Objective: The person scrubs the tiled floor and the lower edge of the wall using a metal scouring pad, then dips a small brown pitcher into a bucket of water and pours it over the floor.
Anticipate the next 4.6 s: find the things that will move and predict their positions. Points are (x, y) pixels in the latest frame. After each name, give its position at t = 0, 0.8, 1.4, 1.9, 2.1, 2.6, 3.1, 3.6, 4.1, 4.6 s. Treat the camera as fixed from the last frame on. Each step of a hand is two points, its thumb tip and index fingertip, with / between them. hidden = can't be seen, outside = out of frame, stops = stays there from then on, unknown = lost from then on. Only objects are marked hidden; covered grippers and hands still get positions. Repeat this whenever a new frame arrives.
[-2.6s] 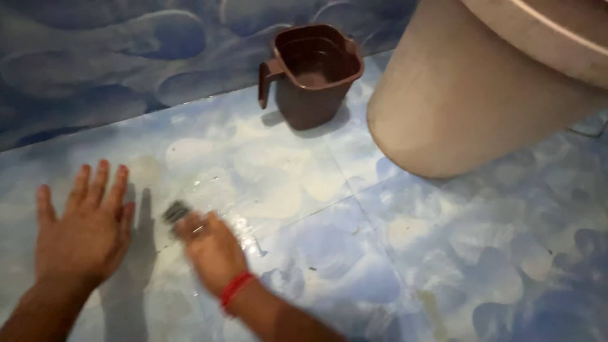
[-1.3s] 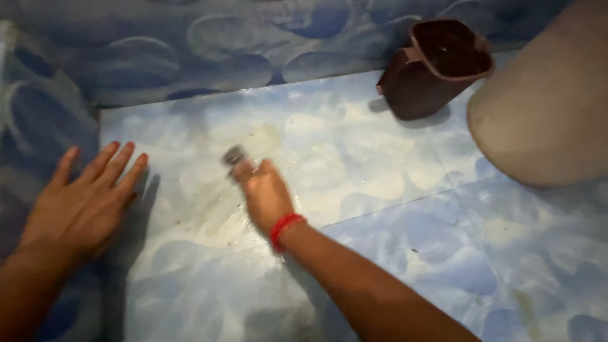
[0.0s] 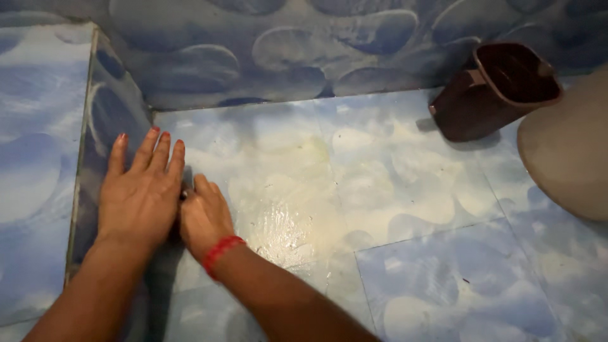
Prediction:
metal scouring pad: hidden (287, 232) (299, 249) (316, 242) (314, 254) (340, 258) (460, 240) (426, 230) (388, 201) (365, 229)
left hand: (167, 180)/(175, 139) (200, 281)/(182, 244) (235, 271)/(220, 235) (275, 237)/(261, 205) (291, 231)/(280, 197) (335, 223)/(324, 191) (393, 236)/(388, 202) (398, 220)/(387, 191) (351, 237)/(329, 212) (370, 272)/(339, 254)
right hand: (182, 212)/(178, 210) (304, 263)/(293, 239) (330, 264)/(328, 255) (342, 252)/(342, 262) (337, 286)/(326, 261) (357, 287)/(344, 261) (468, 263)/(468, 245) (434, 261)/(431, 234) (408, 232)/(392, 210) (382, 245)/(367, 230)

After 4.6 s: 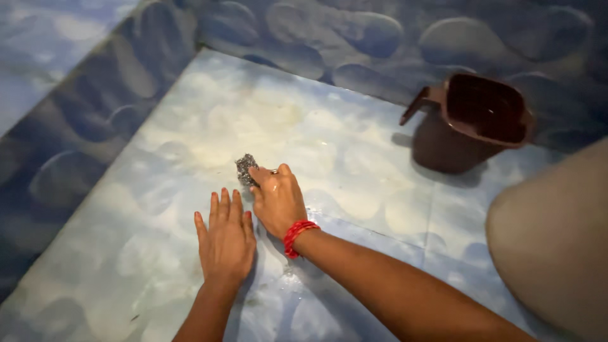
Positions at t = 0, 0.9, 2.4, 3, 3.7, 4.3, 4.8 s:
metal scouring pad: (247, 170) (168, 258) (97, 296) (94, 243) (107, 161) (115, 131) (134, 138)
left hand: (246, 215)/(232, 192) (166, 282)/(154, 254) (57, 326)/(41, 296) (59, 285)/(48, 259) (51, 259)/(44, 228) (36, 264)/(24, 231) (32, 282)/(21, 241)
right hand: (256, 191)/(250, 173) (198, 284)/(178, 261) (143, 300)/(110, 301) (139, 248)/(104, 238) (141, 167)/(112, 163) (133, 148)/(124, 144) (148, 166)/(135, 158)

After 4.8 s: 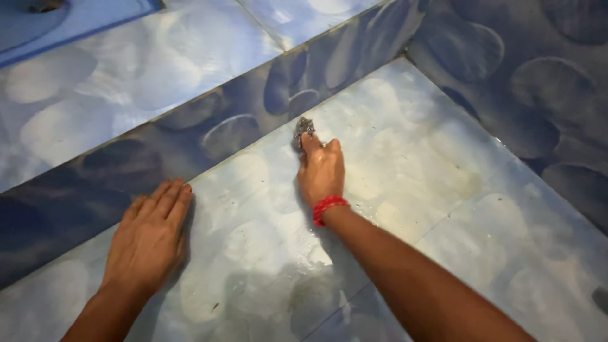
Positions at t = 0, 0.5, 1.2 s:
metal scouring pad: (304, 133) (284, 172) (340, 105)
left hand: (176, 226)/(184, 185) (205, 199)/(216, 175) (289, 58)/(310, 26)
right hand: (302, 164)/(295, 151) (281, 176)/(287, 161) (346, 94)/(350, 85)

